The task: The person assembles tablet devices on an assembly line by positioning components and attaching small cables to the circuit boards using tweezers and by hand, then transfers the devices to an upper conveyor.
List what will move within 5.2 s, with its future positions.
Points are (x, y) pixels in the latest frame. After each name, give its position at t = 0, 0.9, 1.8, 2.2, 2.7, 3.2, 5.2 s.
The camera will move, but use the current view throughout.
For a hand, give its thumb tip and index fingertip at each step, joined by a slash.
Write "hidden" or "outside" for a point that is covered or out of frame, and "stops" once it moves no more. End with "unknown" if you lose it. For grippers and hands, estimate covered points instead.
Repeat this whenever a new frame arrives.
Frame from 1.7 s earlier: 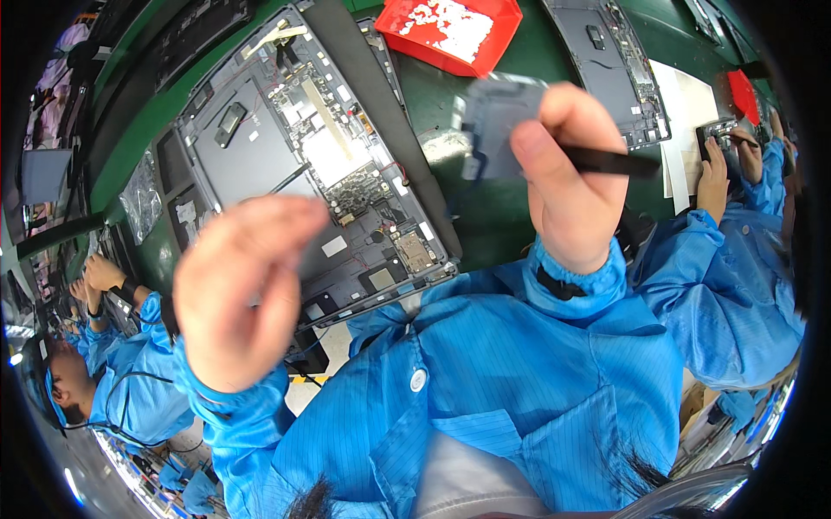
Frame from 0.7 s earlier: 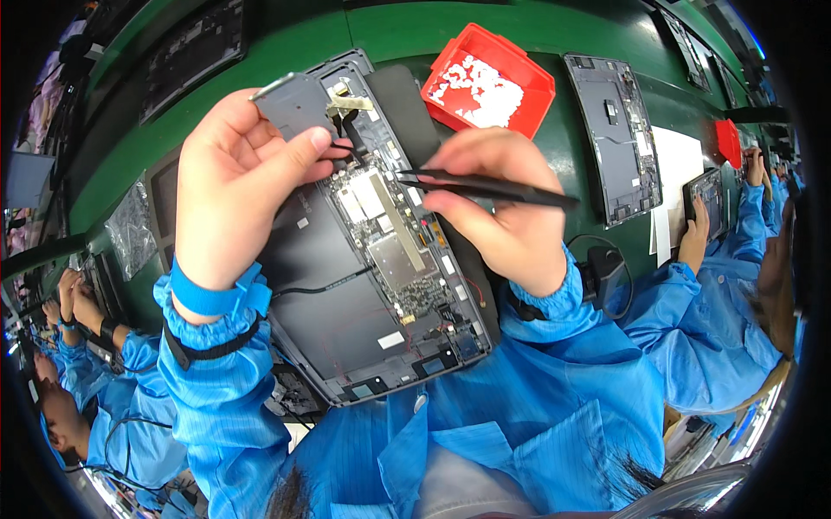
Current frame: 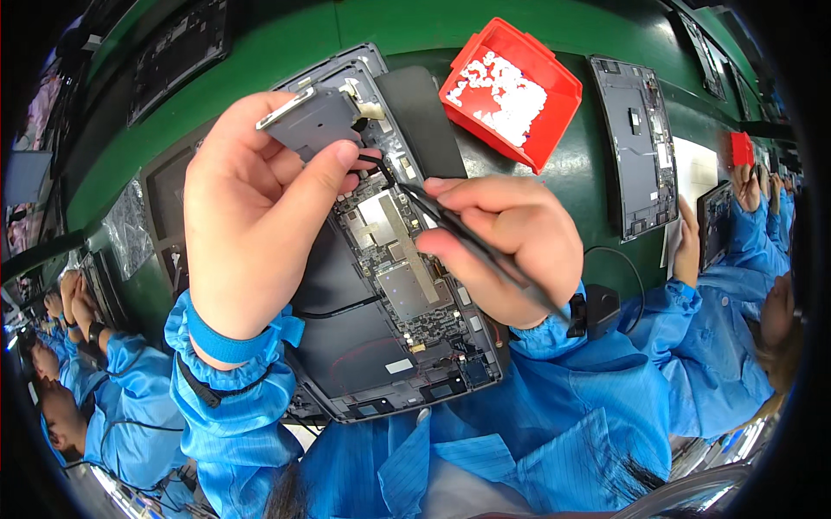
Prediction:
black tweezers: (483, 250) (509, 205) (497, 192) (498, 199) (471, 246) (470, 238) hidden
small gray plate with flex cable: (316, 123) (316, 114) (292, 121) (290, 126) (308, 133) (350, 99) hidden
open tablet chassis with circuit board: (370, 266) (370, 266) (370, 266) (370, 266) (370, 266) (370, 266) outside
open tablet chassis with circuit board: (179, 58) (179, 58) (179, 58) (179, 58) (179, 58) (179, 58) (154, 73)
left hand: (341, 145)/(325, 104) (349, 138)/(323, 82) (327, 149)/(301, 95) (325, 155)/(299, 99) (345, 170)/(315, 108) (362, 170)/(330, 96) (161, 75)/(168, 75)
right hand: (418, 245)/(465, 221) (440, 189)/(477, 193) (425, 176)/(455, 182) (426, 184)/(456, 189) (406, 216)/(452, 233) (411, 209)/(454, 216) outside

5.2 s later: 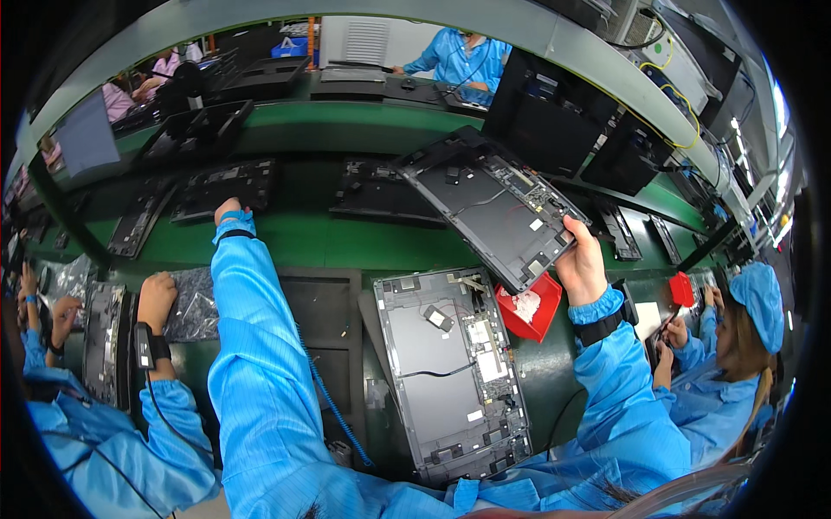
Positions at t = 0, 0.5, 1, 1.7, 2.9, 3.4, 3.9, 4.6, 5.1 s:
black tweezers: hidden hidden hidden (637, 470) hidden hidden (635, 273) (604, 303) (545, 296)
open tablet chassis with circuit board: (491, 205) (438, 216) (482, 213) (545, 210) stops
open tablet chassis with circuit board: (225, 189) (217, 185) (240, 200) (631, 499) hidden hidden hidden hidden hidden
open tablet chassis with circuit board: (386, 192) (386, 192) (386, 192) (386, 192) (386, 192) (386, 192) (318, 167) (379, 140) (694, 313)
left hand: (234, 197)/(237, 202) (240, 183)/(235, 196) (211, 255)/(220, 224) outside/(336, 437) (255, 346)/(258, 298) (319, 212)/(319, 219) (301, 197)/(290, 200) (311, 150)/(314, 146) (357, 243)/(389, 213)
right hand: (568, 216)/(557, 210) (515, 201)/(508, 196) (315, 149)/(321, 151) outside/(627, 491) unknown

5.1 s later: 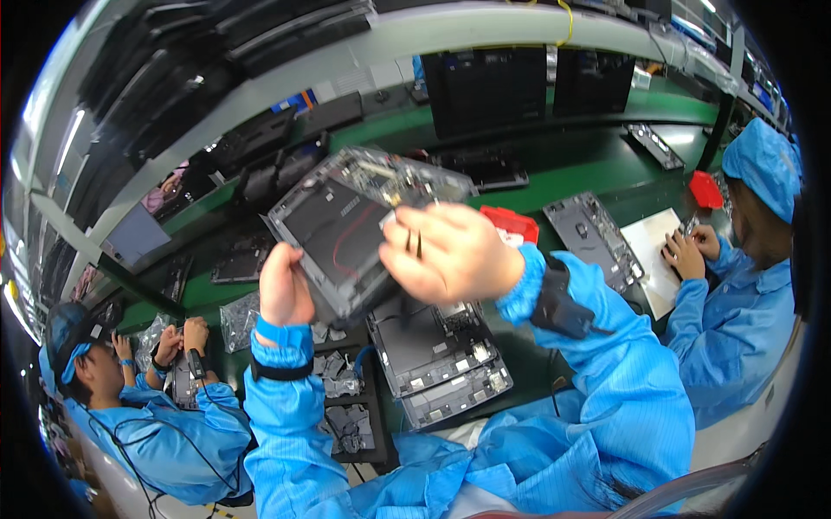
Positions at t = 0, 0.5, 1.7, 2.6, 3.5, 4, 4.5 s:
black tweezers: (414, 241) hidden hidden hidden (462, 374) (545, 338) (500, 371)
open tablet chassis with circuit board: (487, 171) (487, 171) (487, 171) (429, 176) hidden hidden hidden
open tablet chassis with circuit board: (364, 223) (510, 55) hidden hidden hidden hidden hidden
open tablet chassis with circuit board: (428, 344) (428, 344) (428, 344) (421, 321) (415, 316) (434, 316) (434, 316)
left hand: (300, 246)/(322, 220) (270, 267)/(275, 203) (332, 332)/(318, 298) (397, 348)/(351, 313) (368, 307)/(352, 283) (468, 344)/(479, 331) (470, 354)/(474, 343)

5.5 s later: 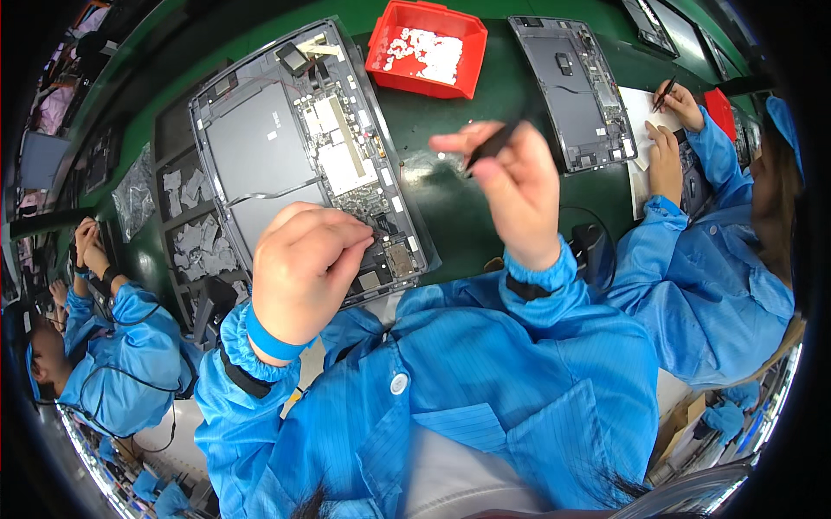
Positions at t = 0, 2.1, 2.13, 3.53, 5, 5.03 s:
black tweezers: (491, 147) (465, 275) (462, 277) (464, 159) (436, 96) (435, 96)
left hand: (354, 244)/(361, 232) (389, 291)/(381, 269) (388, 291)/(380, 269) (152, 189)/(148, 187) (293, 62)/(302, 42) (294, 62)/(303, 42)
right hand: (472, 162)/(469, 129) (418, 266)/(441, 255) (415, 266)/(438, 255) (419, 153)/(445, 129) (406, 100)/(420, 89) (406, 101)/(419, 90)

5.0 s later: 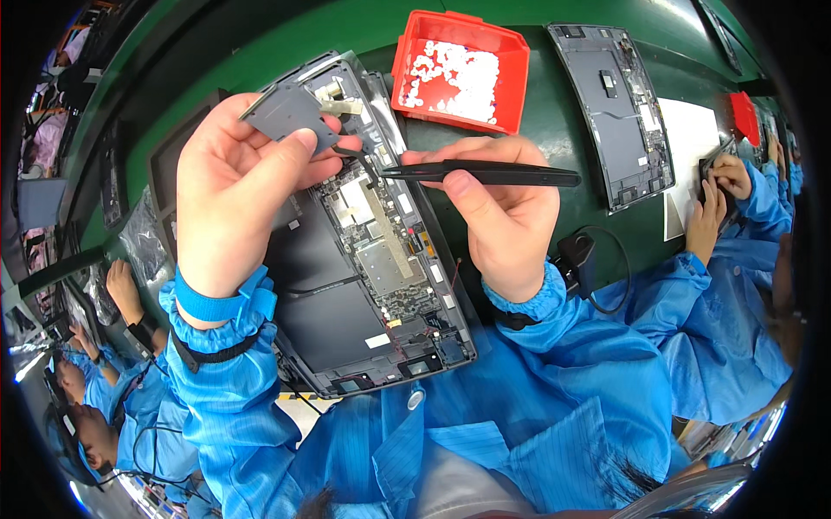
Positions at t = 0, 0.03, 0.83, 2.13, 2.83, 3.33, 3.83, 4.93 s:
black tweezers: (483, 173) (482, 173) (480, 194) (440, 246) (477, 264) (538, 72) outside hidden
small gray plate with flex cable: (288, 117) (289, 117) (309, 118) (320, 108) (335, 100) hidden hidden hidden
open tablet chassis with circuit board: (340, 247) (340, 247) (340, 247) (340, 247) (330, 245) (268, 117) outside outside
open tablet chassis with circuit board: hidden hidden hidden hidden hidden hidden (241, 8) (323, 206)
left hand: (299, 132)/(305, 96) (300, 132)/(306, 96) (323, 137)/(315, 97) (348, 168)/(296, 102) (299, 302)/(242, 266) (154, 234)/(176, 173) (251, 34)/(229, 24) (281, 130)/(250, 86)
right hand: (447, 179)/(463, 159) (447, 180)/(461, 161) (429, 186)/(449, 180) (401, 209)/(432, 215) (449, 266)/(449, 232) (473, 64)/(455, 19) outside outside

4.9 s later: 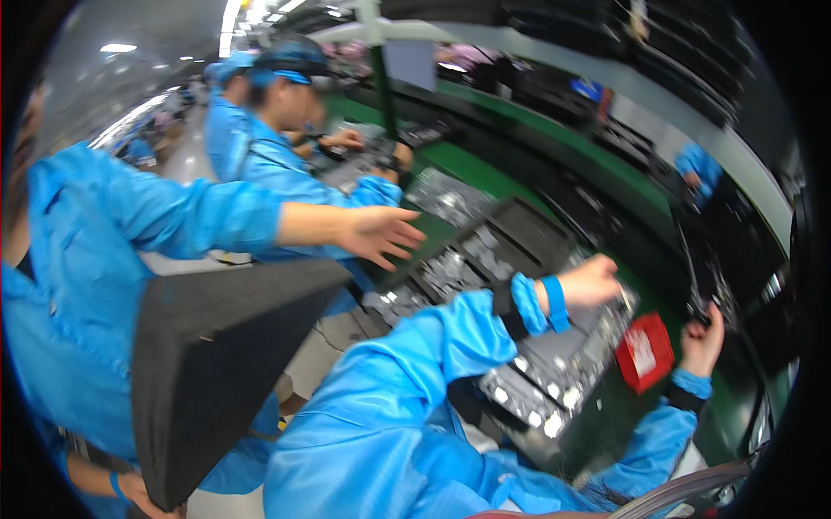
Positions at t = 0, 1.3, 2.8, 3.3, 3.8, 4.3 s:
black tweezers: hidden (581, 430) (630, 421) (593, 431) (584, 441) (579, 435)
left hand: (618, 290)/(616, 264) (551, 388)/(564, 387) (547, 391)/(561, 387) (546, 397)/(561, 392) (535, 417)/(551, 412) (529, 426)/(546, 415)
right hand: (711, 302)/(711, 309) (575, 407)/(584, 401) (609, 411)/(626, 400) (572, 420)/(586, 417) (568, 424)/(583, 421) (563, 422)/(577, 418)

